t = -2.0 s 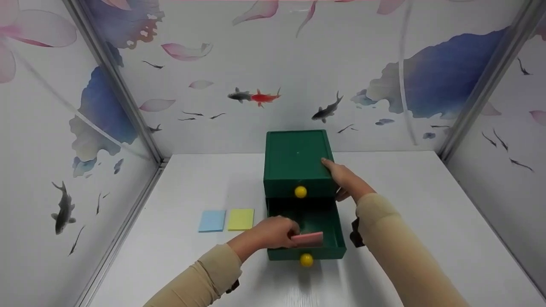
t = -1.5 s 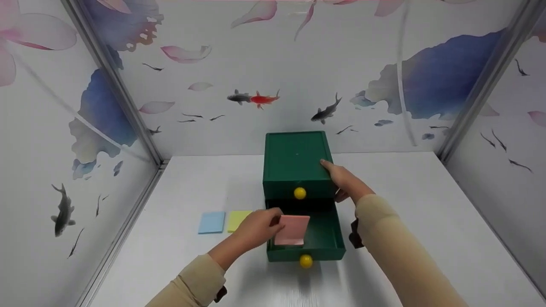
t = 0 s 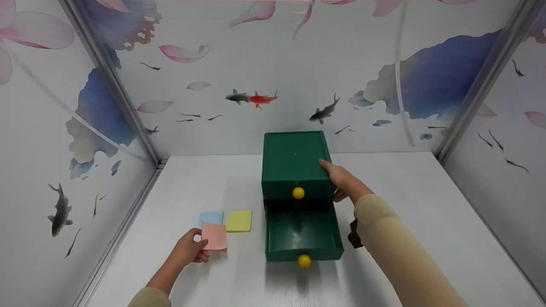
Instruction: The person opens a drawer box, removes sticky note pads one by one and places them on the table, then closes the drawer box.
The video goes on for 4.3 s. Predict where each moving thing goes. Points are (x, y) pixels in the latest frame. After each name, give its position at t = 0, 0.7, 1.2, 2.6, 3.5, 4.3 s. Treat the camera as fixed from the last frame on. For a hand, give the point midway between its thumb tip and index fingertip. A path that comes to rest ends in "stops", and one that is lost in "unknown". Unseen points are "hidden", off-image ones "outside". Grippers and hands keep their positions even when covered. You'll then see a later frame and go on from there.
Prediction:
pink sticky note pad: (214, 236) (206, 248) stops
left hand: (212, 237) (200, 250) (200, 252) (251, 232) (272, 252) (271, 241)

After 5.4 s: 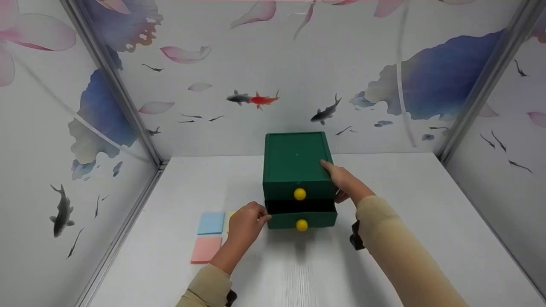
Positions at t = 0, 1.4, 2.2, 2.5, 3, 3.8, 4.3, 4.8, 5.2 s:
green drawer with yellow knob: hidden (299, 221) (299, 221) (299, 221) (300, 221) (299, 225) (300, 230) (300, 235) (302, 239)
left hand: (272, 216) (271, 202) (290, 212) (298, 226) (301, 231) (301, 241) (303, 247) (301, 255) (305, 263)

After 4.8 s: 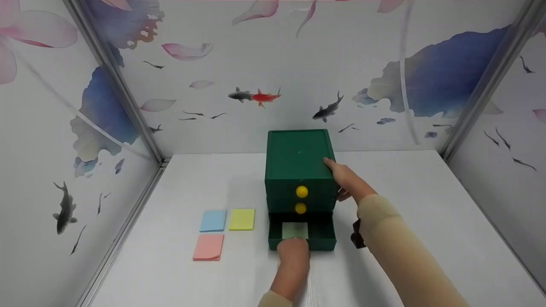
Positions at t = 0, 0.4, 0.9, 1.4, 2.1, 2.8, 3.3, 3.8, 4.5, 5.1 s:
green sticky note pad: (295, 231) (295, 231) (295, 231) (295, 231) (295, 231) (295, 231) (295, 231) (295, 231) (309, 254) (306, 255)
green drawer with yellow knob: (302, 233) (303, 237) (303, 243) stops
left hand: (303, 253) (307, 260) (306, 270) (309, 277) (303, 249) (297, 255) (305, 255) (304, 259) (304, 258) (301, 248)

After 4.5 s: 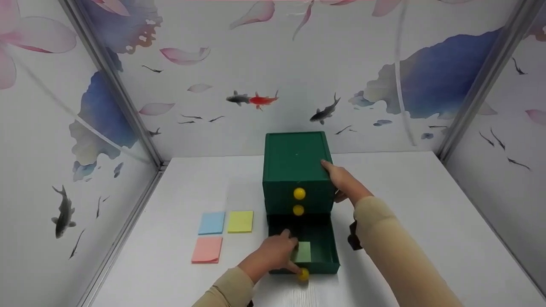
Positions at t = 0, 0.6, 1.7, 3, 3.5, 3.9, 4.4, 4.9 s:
green sticky note pad: (302, 252) (300, 252) (290, 248) (241, 245) (242, 249) (243, 250) (237, 246) (237, 245)
left hand: (302, 259) (299, 249) (287, 244) (238, 244) (244, 247) (245, 249) (257, 253) (255, 251)

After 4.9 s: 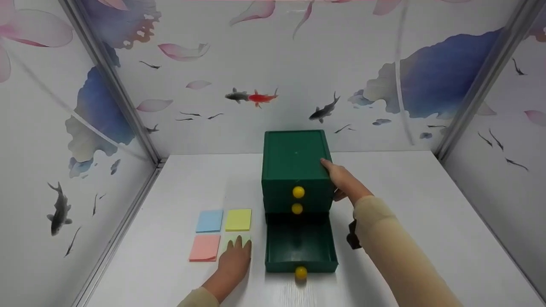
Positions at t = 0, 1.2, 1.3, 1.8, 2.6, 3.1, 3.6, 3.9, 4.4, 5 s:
green drawer with yellow knob: (300, 244) (300, 244) (300, 244) (300, 243) (299, 239) (297, 236) (298, 236) (299, 233) stops
left hand: (253, 249) (276, 261) (276, 264) (273, 263) (272, 254) (271, 247) (272, 245) (274, 240) (274, 240) (273, 235)

